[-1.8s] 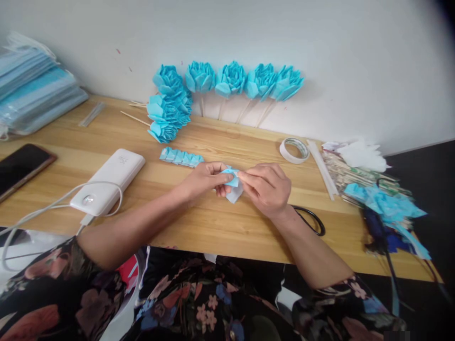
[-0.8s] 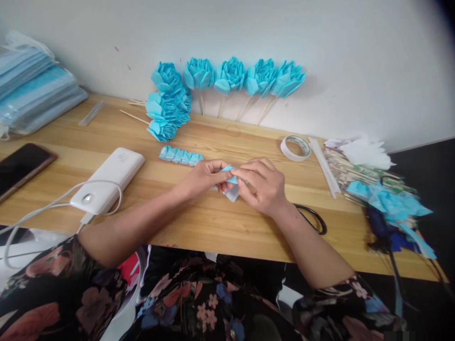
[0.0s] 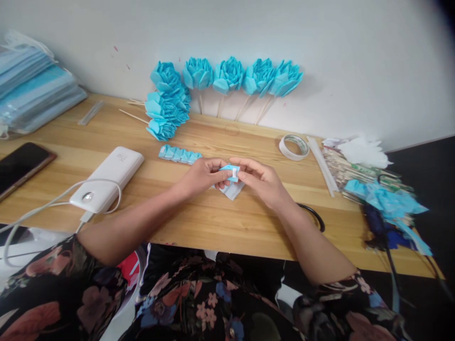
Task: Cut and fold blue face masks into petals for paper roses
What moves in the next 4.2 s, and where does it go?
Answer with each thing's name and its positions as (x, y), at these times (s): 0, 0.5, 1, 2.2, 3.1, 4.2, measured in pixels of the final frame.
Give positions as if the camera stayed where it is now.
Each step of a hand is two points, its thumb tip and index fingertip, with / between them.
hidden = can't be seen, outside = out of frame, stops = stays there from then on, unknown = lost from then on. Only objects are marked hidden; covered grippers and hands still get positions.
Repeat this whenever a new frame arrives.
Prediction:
left hand: (235, 174)/(228, 179) (237, 176)/(227, 183) (236, 179)/(231, 185) (231, 164)/(224, 170) (234, 177)/(224, 181) (236, 171)/(224, 173)
right hand: (237, 175)/(230, 162) (233, 176)/(226, 165) (233, 178)/(225, 165) (238, 169)/(239, 177) (239, 169)/(238, 175) (279, 199)/(273, 201)

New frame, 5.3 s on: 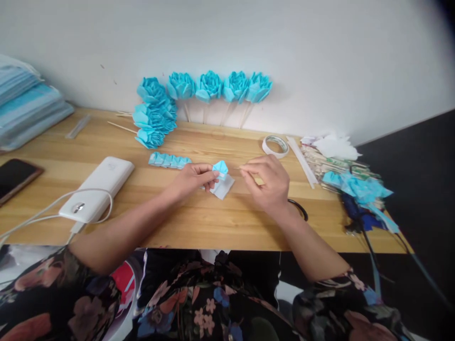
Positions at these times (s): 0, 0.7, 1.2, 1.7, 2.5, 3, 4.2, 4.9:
folded blue mask petal: (220, 170) (221, 170) (221, 170) (219, 170) (224, 171) (222, 173) (233, 165) (210, 158)
left hand: (223, 173)/(216, 182) (224, 174)/(218, 182) (223, 175)/(218, 182) (220, 170)/(216, 180) (224, 175)/(220, 178) (224, 176)/(217, 179) (194, 143)/(193, 152) (192, 144)/(188, 159)
right hand: (244, 168)/(237, 171) (234, 168)/(227, 169) (232, 168)/(226, 169) (231, 170)/(220, 169) (223, 176)/(219, 156) (228, 168)/(222, 156) (238, 156)/(231, 154) (213, 154)/(208, 152)

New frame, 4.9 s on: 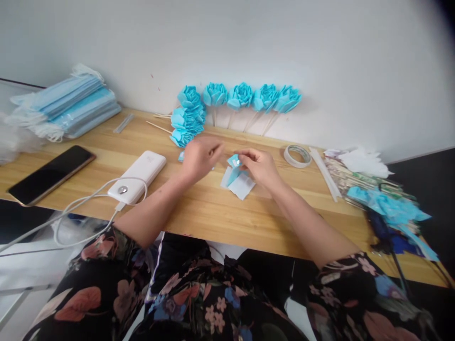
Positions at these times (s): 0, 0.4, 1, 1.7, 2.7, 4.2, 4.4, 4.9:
folded blue mask petal: (235, 161) (224, 157) (224, 157) (224, 157) (225, 157) (242, 159) stops
left hand: (223, 145)/(217, 159) (251, 198)/(241, 200) (238, 174)/(234, 181) (241, 180)/(247, 182) (221, 161)/(222, 162) (239, 162)/(232, 166) stops
right hand: (239, 157)/(234, 155) (243, 137)/(237, 136) (251, 179)/(251, 180) (272, 181)/(267, 177) (246, 152)/(238, 148) (259, 149)/(249, 148) (244, 161)/(241, 162) (240, 163)/(242, 167)

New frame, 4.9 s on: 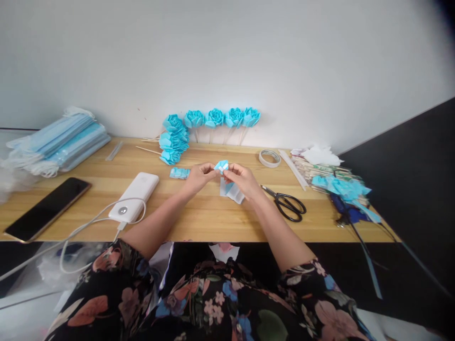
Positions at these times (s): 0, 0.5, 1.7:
left hand: (222, 171)/(217, 174) (222, 171)/(216, 176) (224, 268)/(224, 265)
right hand: (222, 172)/(224, 174) (223, 161)/(224, 165) (224, 167)/(223, 169)

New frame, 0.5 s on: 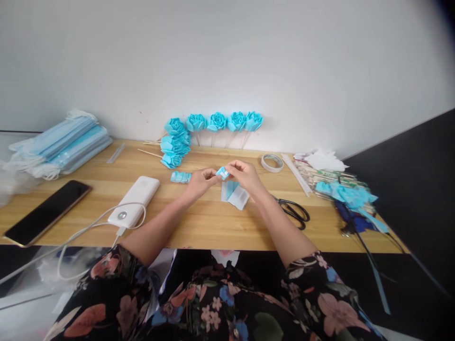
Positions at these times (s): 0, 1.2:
left hand: (224, 176)/(217, 181) (224, 275)/(224, 271)

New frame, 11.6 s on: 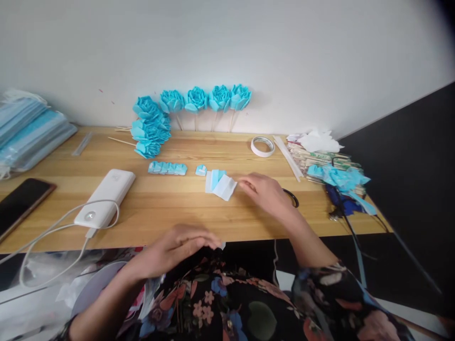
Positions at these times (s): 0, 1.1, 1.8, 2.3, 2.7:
whitish square of mask fabric: (225, 188) (230, 171) (194, 82) (231, 158) (228, 159)
left hand: (205, 240)/(220, 246) (228, 164)/(225, 168) (194, 82)/(201, 93) (229, 154)/(226, 157) (225, 152)/(224, 154)
right hand: (242, 184)/(239, 187) (235, 166)/(234, 152) (240, 158)/(237, 146) (233, 157)/(233, 153) (232, 159)/(234, 147)

